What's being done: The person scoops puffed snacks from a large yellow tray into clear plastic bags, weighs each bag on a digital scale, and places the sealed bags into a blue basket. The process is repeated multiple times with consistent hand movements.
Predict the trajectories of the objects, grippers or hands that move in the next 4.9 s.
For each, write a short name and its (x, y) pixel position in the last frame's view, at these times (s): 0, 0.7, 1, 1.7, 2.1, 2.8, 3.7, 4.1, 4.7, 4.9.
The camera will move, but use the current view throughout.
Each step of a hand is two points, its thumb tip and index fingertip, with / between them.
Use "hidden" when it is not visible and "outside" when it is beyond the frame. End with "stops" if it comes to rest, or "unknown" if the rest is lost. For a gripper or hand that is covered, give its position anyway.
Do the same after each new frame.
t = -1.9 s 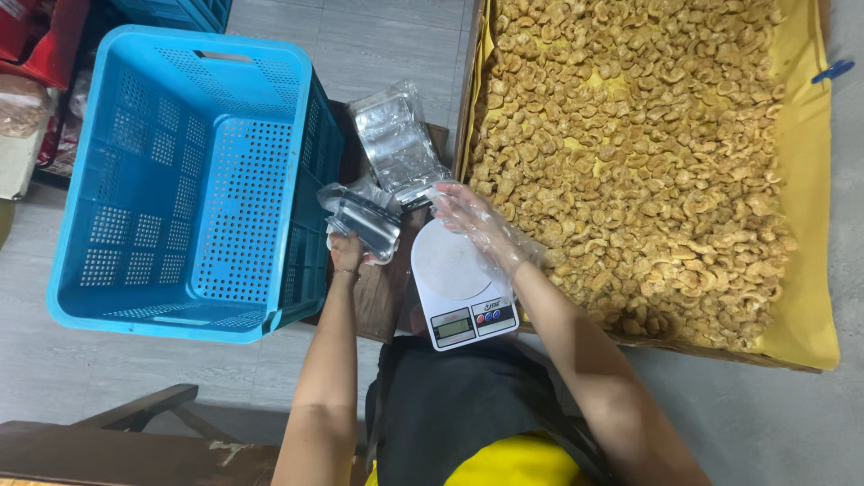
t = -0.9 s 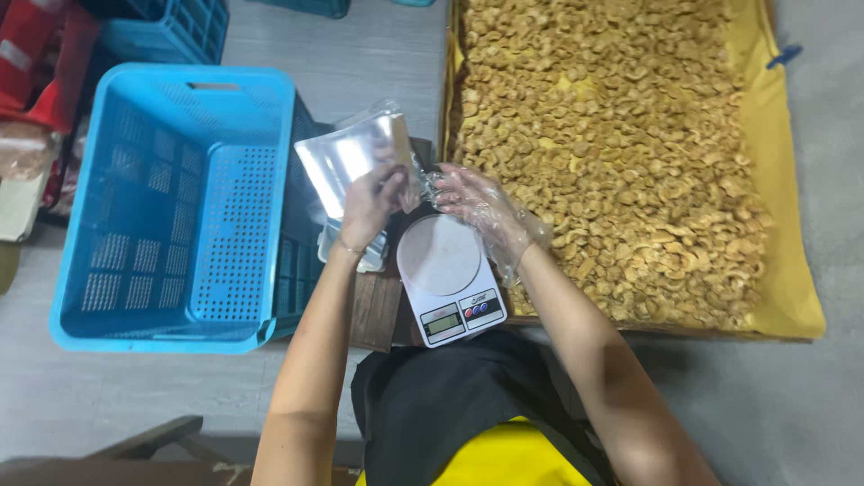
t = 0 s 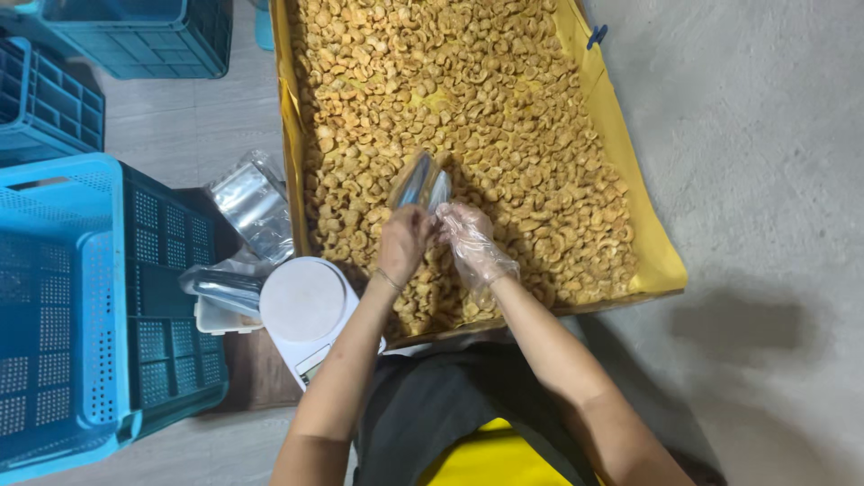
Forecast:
clear and silver plastic pouch: (423, 186) (429, 182) (421, 196) (429, 201) (422, 212) (417, 209) (426, 208) (435, 187) (418, 195) (411, 204)
left hand: (426, 216)/(420, 217) (419, 217)/(422, 204) (408, 231)/(409, 203) (395, 204)/(381, 182) (360, 212)/(357, 206) (365, 214)/(360, 213) (356, 215)/(373, 218) (437, 202)/(441, 191) (391, 204)/(420, 163) (383, 221)/(408, 177)
right hand: (438, 209)/(432, 206) (425, 208)/(431, 213) (424, 201)/(430, 211) (454, 187)/(435, 185) (468, 216)/(468, 199) (460, 202)/(454, 195) (477, 189)/(462, 188) (453, 195)/(439, 172) (474, 173)/(472, 154) (450, 232)/(460, 183)

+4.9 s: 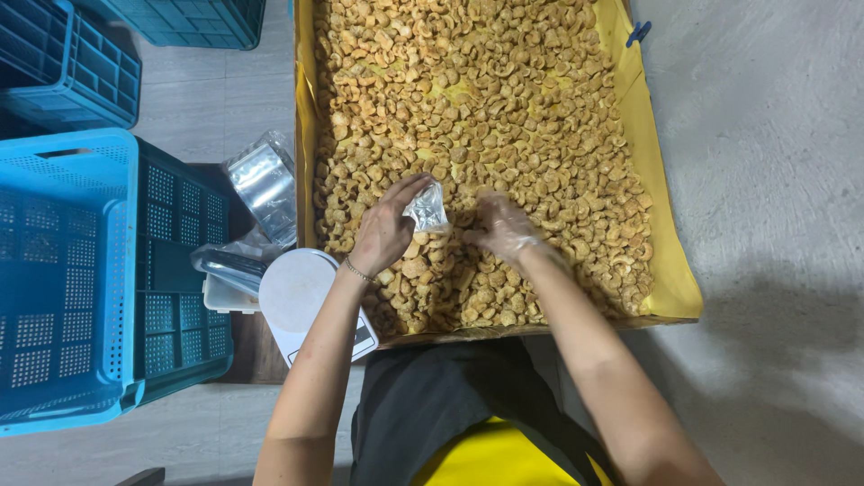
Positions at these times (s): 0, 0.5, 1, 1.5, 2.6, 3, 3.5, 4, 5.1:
clear and silver plastic pouch: (427, 208) (418, 211) (439, 200) (445, 201) (377, 200) (380, 199) (413, 198) (421, 195) (395, 216)
handful of puffed snacks: hidden hidden (481, 159) (465, 144) hidden hidden hidden hidden hidden
handful of puffed snacks: hidden hidden hidden hidden hidden hidden (433, 145) (420, 172) hidden
left hand: (397, 223)/(427, 181) (392, 225)/(416, 179) (435, 209)/(434, 162) (447, 191)/(445, 147) (361, 209)/(356, 162) (362, 214)/(358, 162) (410, 200)/(402, 157) (419, 200)/(414, 152) (386, 229)/(382, 183)
right hand: (465, 239)/(481, 189) (465, 262)/(449, 224) (488, 145)/(482, 118) (476, 99)/(464, 92) (414, 272)/(418, 223) (443, 251)/(433, 231) (434, 129)/(433, 107) (431, 114)/(430, 103) (455, 277)/(443, 241)

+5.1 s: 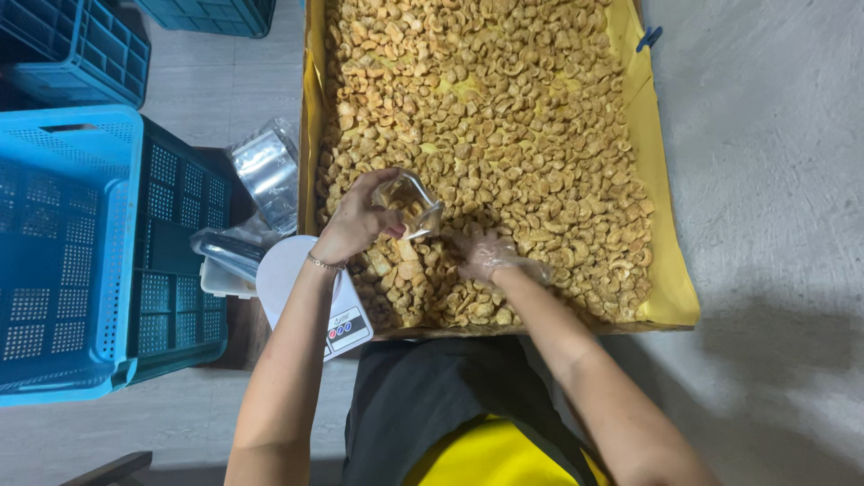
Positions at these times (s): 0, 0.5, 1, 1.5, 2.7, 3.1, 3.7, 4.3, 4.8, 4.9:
clear and silver plastic pouch: (409, 207) (436, 209) (454, 198) (453, 198) (425, 194) (435, 194) (450, 197) (423, 192) (393, 200) (394, 200)
handful of puffed snacks: hidden (490, 200) (459, 172) hidden hidden hidden hidden hidden hidden hidden
left hand: (400, 219)/(399, 173) (427, 215)/(421, 166) (460, 202)/(452, 160) (448, 191)/(449, 157) (414, 191)/(413, 152) (422, 194)/(425, 153) (432, 193)/(442, 155) (411, 185)/(416, 150) (373, 197)/(379, 162) (376, 201)/(381, 162)
right hand: (464, 273)/(454, 236) (494, 187)/(481, 178) (486, 145)/(480, 126) (496, 198)/(450, 169) (466, 281)/(469, 258) (489, 199)/(478, 186) (486, 193)/(450, 177) (480, 199)/(470, 181) (432, 258)/(425, 225) (443, 255)/(425, 226)

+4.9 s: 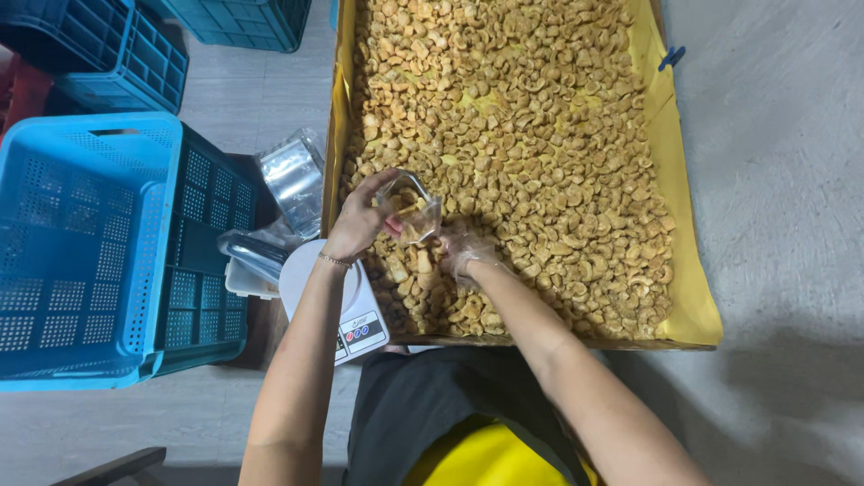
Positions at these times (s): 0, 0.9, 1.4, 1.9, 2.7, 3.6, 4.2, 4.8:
clear and silver plastic pouch: (409, 208) (451, 202) (458, 209) (448, 210) (397, 202) (256, 280) (245, 293) (271, 294)
left hand: (392, 209)/(398, 172) (438, 204)/(444, 168) (444, 201)/(458, 169) (429, 201)/(441, 167) (372, 181)/(376, 158) (215, 291)/(206, 253) (174, 308)/(160, 276) (286, 310)/(261, 302)
right hand: (455, 265)/(438, 236) (462, 181)/(449, 145) (491, 210)/(459, 203) (466, 198)/(443, 174) (462, 160)/(427, 152) (385, 216)/(362, 199) (371, 218)/(350, 200) (359, 232)/(346, 218)

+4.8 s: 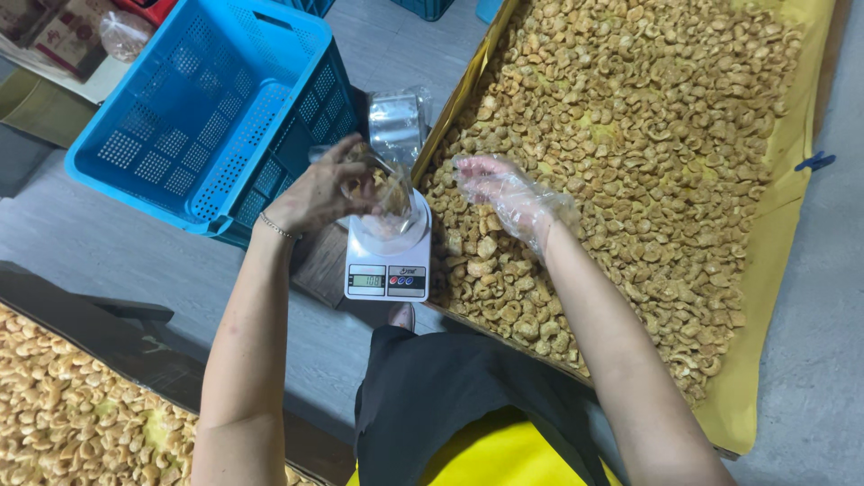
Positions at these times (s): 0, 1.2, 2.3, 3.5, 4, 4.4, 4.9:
clear and silver plastic pouch: (382, 193) (546, 119) (513, 180) (508, 184) (504, 189) (507, 183) (498, 171)
left hand: (383, 215)/(365, 198) (537, 71)/(541, 69) (505, 160)/(521, 148) (502, 161)/(519, 146) (492, 172)/(510, 156) (487, 168)/(514, 148) (475, 161)/(498, 134)
right hand: (465, 182)/(457, 166) (559, 188)/(551, 178) (536, 133)/(529, 128) (598, 144)/(593, 143) (504, 154)/(492, 155) (556, 128)/(549, 124) (524, 264)/(518, 254)

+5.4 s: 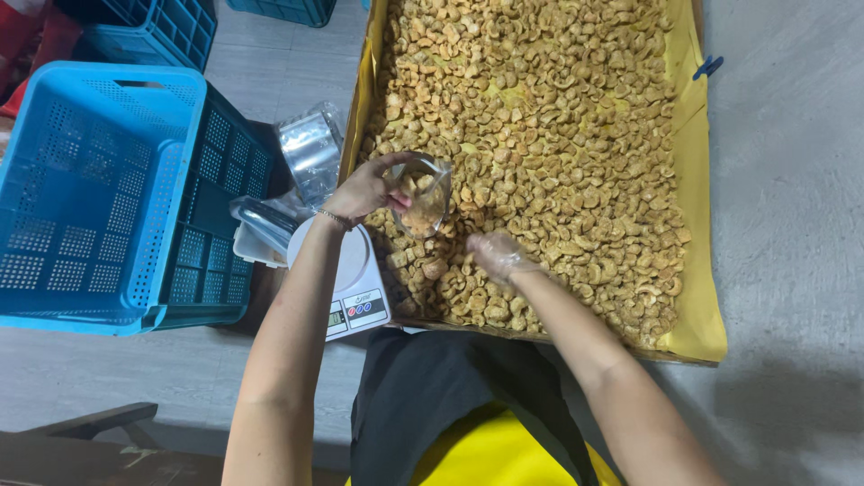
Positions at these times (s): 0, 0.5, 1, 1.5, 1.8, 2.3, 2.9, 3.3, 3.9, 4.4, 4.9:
clear and silver plastic pouch: (421, 196) (422, 205) (422, 204) (426, 206) (431, 199) (433, 189) (442, 247) (444, 265) (450, 268) stops
left hand: (403, 192)/(417, 155) (408, 189)/(420, 156) (404, 192)/(423, 160) (416, 193)/(423, 170) (413, 223)/(411, 196) (420, 145)/(394, 148) (423, 185)/(435, 175) (432, 215)/(437, 205) (444, 208)/(440, 209) (444, 209)/(444, 206) (446, 197)/(446, 194)
right hand: (474, 249)/(472, 262) (432, 173)/(437, 180) (451, 187)/(447, 189) (438, 179)/(433, 148) (433, 204)/(428, 186) (436, 136)/(448, 119) (448, 187)/(447, 174) (443, 195)/(435, 187) (458, 206)/(455, 190) (470, 207)/(470, 203) (477, 198)/(476, 205)

